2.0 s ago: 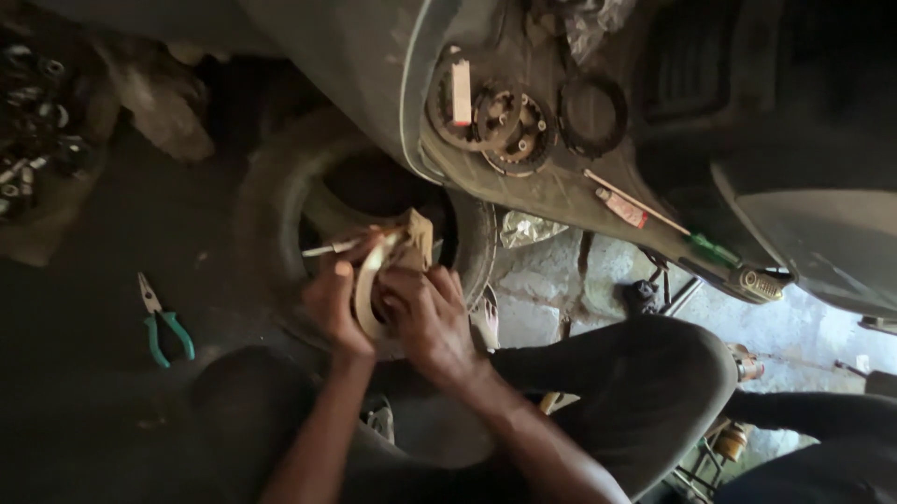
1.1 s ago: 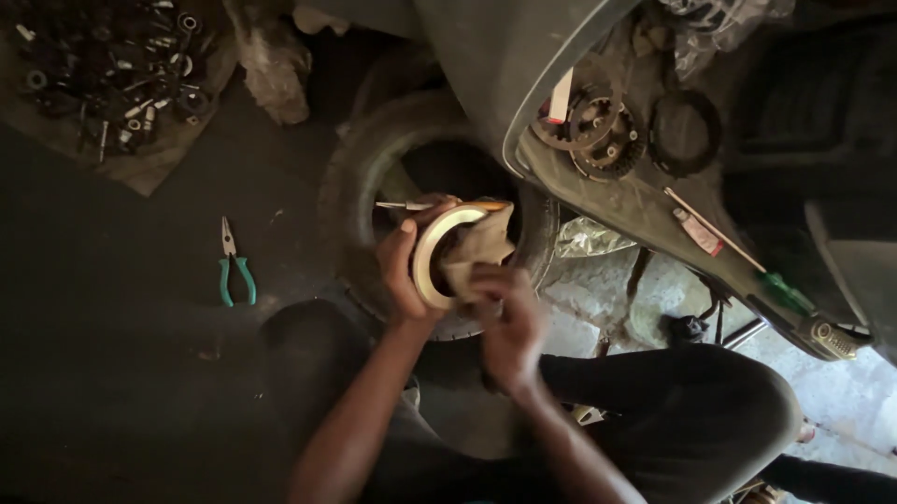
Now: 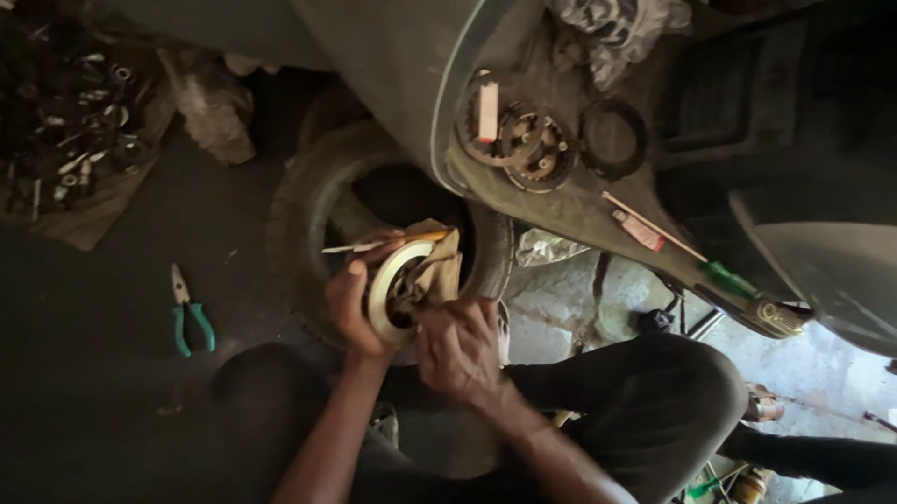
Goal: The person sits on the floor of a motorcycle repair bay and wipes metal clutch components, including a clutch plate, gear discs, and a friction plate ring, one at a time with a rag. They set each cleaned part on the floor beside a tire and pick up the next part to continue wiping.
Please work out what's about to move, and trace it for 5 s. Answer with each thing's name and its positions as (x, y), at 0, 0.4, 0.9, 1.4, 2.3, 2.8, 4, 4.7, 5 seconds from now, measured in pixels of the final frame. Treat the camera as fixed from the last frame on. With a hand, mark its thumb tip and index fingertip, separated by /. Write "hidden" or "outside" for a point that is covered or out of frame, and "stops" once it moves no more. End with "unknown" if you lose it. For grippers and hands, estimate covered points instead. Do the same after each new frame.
toothed metal clutch hub: (404, 290) (398, 281) (396, 274) (399, 284) (407, 293) (418, 301) (427, 282) (411, 299) (395, 284)
brown rag: (436, 273) (430, 277) (433, 278) (430, 275) (440, 286) (448, 253) (447, 294) (452, 289) (434, 312)
orange-handled pliers: (381, 242) (374, 235) (377, 234) (376, 240) (389, 248) (393, 253) (419, 251) (389, 255) (362, 246)
left hand: (352, 266)/(397, 242) (344, 261)/(381, 236) (330, 262)/(375, 238) (341, 267)/(383, 242) (378, 281)/(384, 248) (374, 269)/(418, 253) (374, 267)/(422, 257) (398, 302)/(360, 276) (410, 293)/(336, 284)
right hand: (424, 320)/(413, 305) (448, 303)/(453, 282) (381, 353)/(394, 315) (418, 322)/(420, 297) (428, 301)/(428, 281) (453, 282)/(456, 261) (428, 354)/(399, 345) (453, 315)/(453, 273) (430, 346)/(419, 320)

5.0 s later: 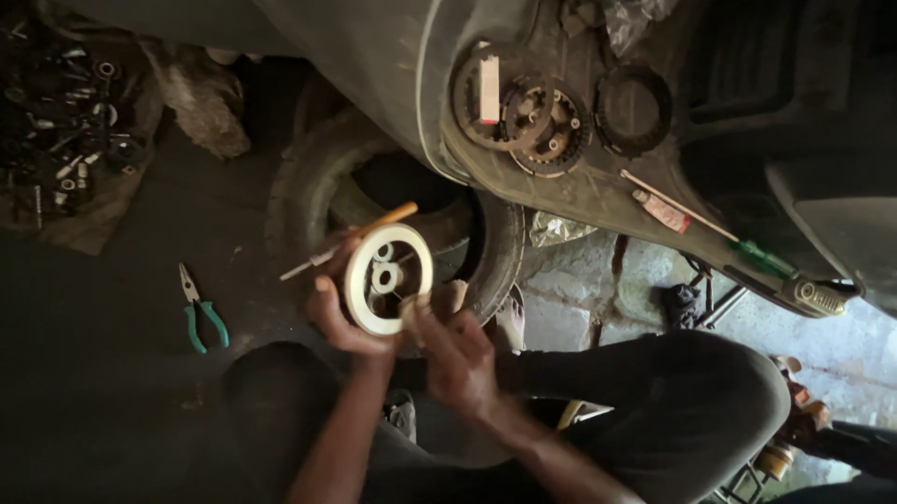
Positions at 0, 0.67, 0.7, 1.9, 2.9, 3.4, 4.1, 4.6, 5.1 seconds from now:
toothed metal clutch hub: (388, 279) (304, 251) (304, 249) (438, 282) (395, 253) (472, 223) (477, 229) (449, 243) (471, 286)
brown rag: (435, 304) (595, 308) (607, 302) (656, 81) stops
orange-handled pliers: (350, 239) (252, 212) (252, 210) (411, 226) (501, 227) (539, 246) (525, 230) (486, 232) (731, 97)
left hand: (406, 287)/(323, 283) (211, 258)/(248, 207) (212, 256)/(249, 206) (381, 238)/(431, 234) (310, 219)/(380, 180) (382, 215)/(436, 166) (392, 222)/(443, 171) (361, 244)/(422, 174) (373, 253)/(496, 182)
right hand: (436, 337)/(422, 311) (688, 275)/(660, 259) (712, 273)/(675, 262) (466, 254)/(446, 210) (521, 256)/(525, 226) (525, 252)/(526, 228) (561, 230)/(552, 191) (534, 244)/(521, 202) (707, 150)/(690, 143)

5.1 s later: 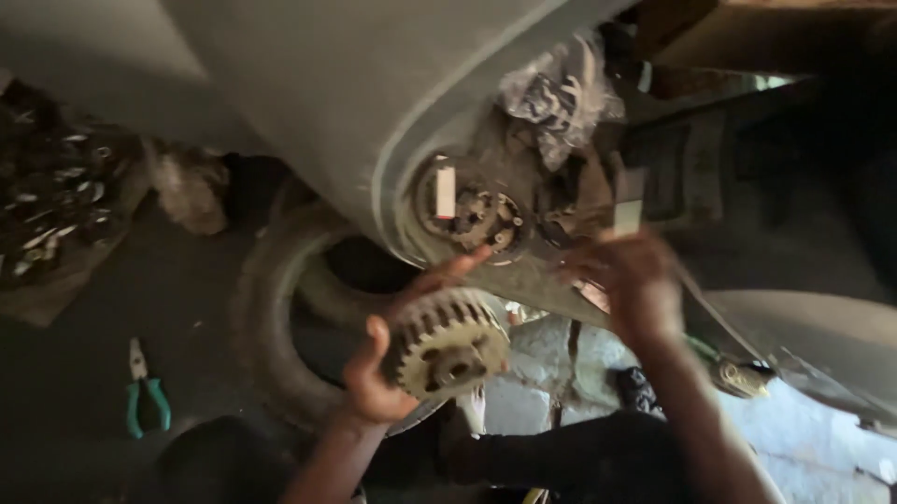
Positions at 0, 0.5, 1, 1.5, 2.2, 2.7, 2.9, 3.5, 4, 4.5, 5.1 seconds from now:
toothed metal clutch hub: (450, 344) (438, 353) (432, 346) (438, 340) (456, 373) (464, 377) (461, 368) (460, 363) (425, 339) (423, 329) (379, 311)
brown rag: (586, 196) (586, 196) (593, 217) (722, 254) (490, 332) (426, 345) (450, 329) (498, 308) (511, 377) (473, 302) (445, 335)
orange-handled pliers: (625, 217) (592, 149) (531, 177) stops
left hand: (371, 316)/(466, 262) (367, 316)/(457, 291) (374, 311)/(441, 285) (387, 318)/(444, 284) (411, 338)/(465, 318) (448, 375)/(461, 334) (424, 330)/(456, 302) (426, 323)/(470, 310) (354, 316)/(416, 278) (349, 306)/(402, 268) (293, 308)/(340, 253)
right hand: (611, 243)/(599, 238) (571, 137)/(564, 143) (619, 176)/(642, 177) (808, 257)/(789, 240) (510, 354)/(518, 332) (491, 328)/(471, 340) (513, 326)/(523, 312) (497, 341)/(513, 316) (542, 316)/(549, 292) (484, 317)/(493, 292) (443, 373)/(453, 367)

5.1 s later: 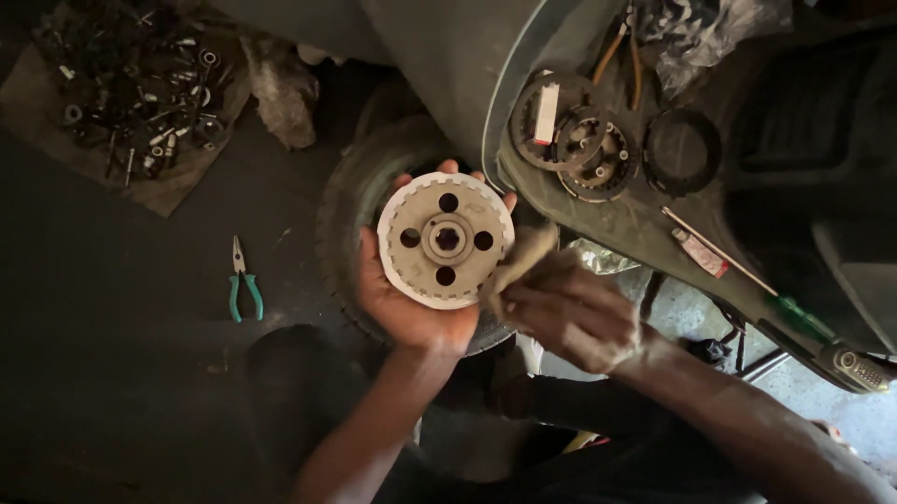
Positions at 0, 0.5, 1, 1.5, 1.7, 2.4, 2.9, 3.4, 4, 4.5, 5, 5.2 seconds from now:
toothed metal clutch hub: (446, 239) (446, 244) (471, 251) (484, 287) (491, 300) (498, 310) (492, 302) (443, 304) (442, 306) (448, 307) (435, 295) (432, 288)
brown rag: (521, 266) (501, 286) (480, 321) (553, 265) (544, 271) (556, 289) (551, 282) (510, 303) (514, 303) (516, 303) (529, 282) (524, 281)
left hand: (359, 230)/(408, 174) (355, 245)/(401, 190) (397, 296)/(444, 216) (448, 269)/(470, 243) (454, 270)/(477, 250) (463, 284)/(492, 266) (444, 274)/(475, 277) (392, 277)/(407, 299) (399, 294)/(399, 278) (396, 286)/(411, 284) (369, 263)/(388, 257) (367, 259)/(385, 253)
right hand: (509, 312)/(521, 306) (488, 329)/(492, 320) (468, 318)/(468, 299) (551, 230)/(561, 199) (507, 286)/(511, 227) (523, 266)/(521, 227) (522, 241)/(526, 211) (505, 247)/(483, 225) (497, 262)/(491, 229) (499, 267)/(497, 238) (512, 273)/(513, 231) (502, 272)/(508, 232)

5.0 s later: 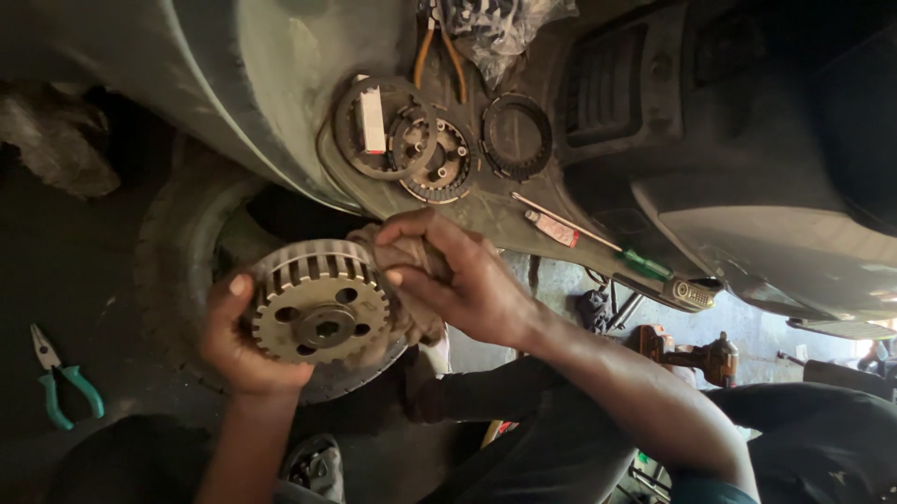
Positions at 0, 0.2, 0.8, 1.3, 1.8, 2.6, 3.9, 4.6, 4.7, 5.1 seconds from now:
toothed metal clutch hub: (321, 307) (317, 300) (317, 288) (307, 293) (260, 265) (259, 273) (333, 303) (309, 285) (311, 275) (379, 271)
brown rag: (409, 287) (405, 288) (368, 331) (391, 278) (381, 317) (551, 87) stops
thin steel clutch plate ring: (384, 127) (384, 127) (384, 127) (384, 127) (384, 127) (384, 127) (429, 275) (551, 220) (561, 251) (468, 357)
left hand: (237, 280)/(260, 271) (233, 275)/(256, 266) (246, 262)/(259, 256) (264, 246)/(324, 240) (190, 256)/(227, 230) (194, 264)/(232, 233) (317, 259)/(370, 212) (275, 242)/(321, 182) (271, 237)/(325, 192) (328, 260)/(366, 231)
right hand: (393, 277)/(390, 233) (386, 277)/(389, 233) (408, 280)/(420, 246) (461, 213)/(474, 190) (434, 269)/(424, 255) (495, 106)/(488, 96) (505, 239)/(490, 241) (598, 199)/(592, 198) (600, 217)/(599, 214) (443, 311)/(451, 316)

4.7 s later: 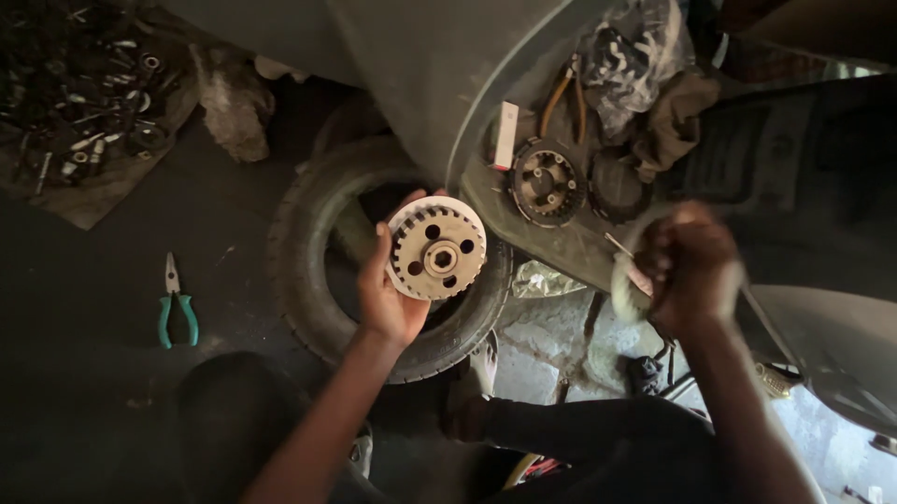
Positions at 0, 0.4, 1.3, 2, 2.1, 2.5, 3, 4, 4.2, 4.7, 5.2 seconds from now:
toothed metal clutch hub: (436, 249) (475, 262) (541, 255) (605, 212) stops
brown rag: (676, 119) (676, 119) (676, 119) (676, 119) (676, 119) (647, 105) (711, 197) (719, 150) (697, 171) (620, 243) (639, 217)
thin steel clutch plate ring: (638, 266) (530, 359) (563, 343) (537, 301) (530, 299) (501, 284) (504, 274) (512, 292) (510, 289) (491, 270) (499, 275)
left hand: (377, 226)/(422, 195) (408, 258)/(442, 238) (504, 281)/(503, 284) (493, 270)/(545, 249) (480, 266)/(532, 247) (439, 256)/(500, 229) (457, 253)/(506, 222) (484, 275)/(537, 263) (478, 274)/(532, 257) (440, 259)/(499, 223) (450, 247)/(492, 233)
right hand: (663, 250)/(663, 247) (501, 322)/(505, 329) (564, 299)/(566, 319) (568, 266)/(554, 274) (584, 239)/(575, 238) (640, 127)/(648, 104) (847, 182)/(863, 146) (553, 287)/(573, 267) (557, 282)/(578, 263) (540, 290)/(555, 275) (558, 285)/(574, 273)

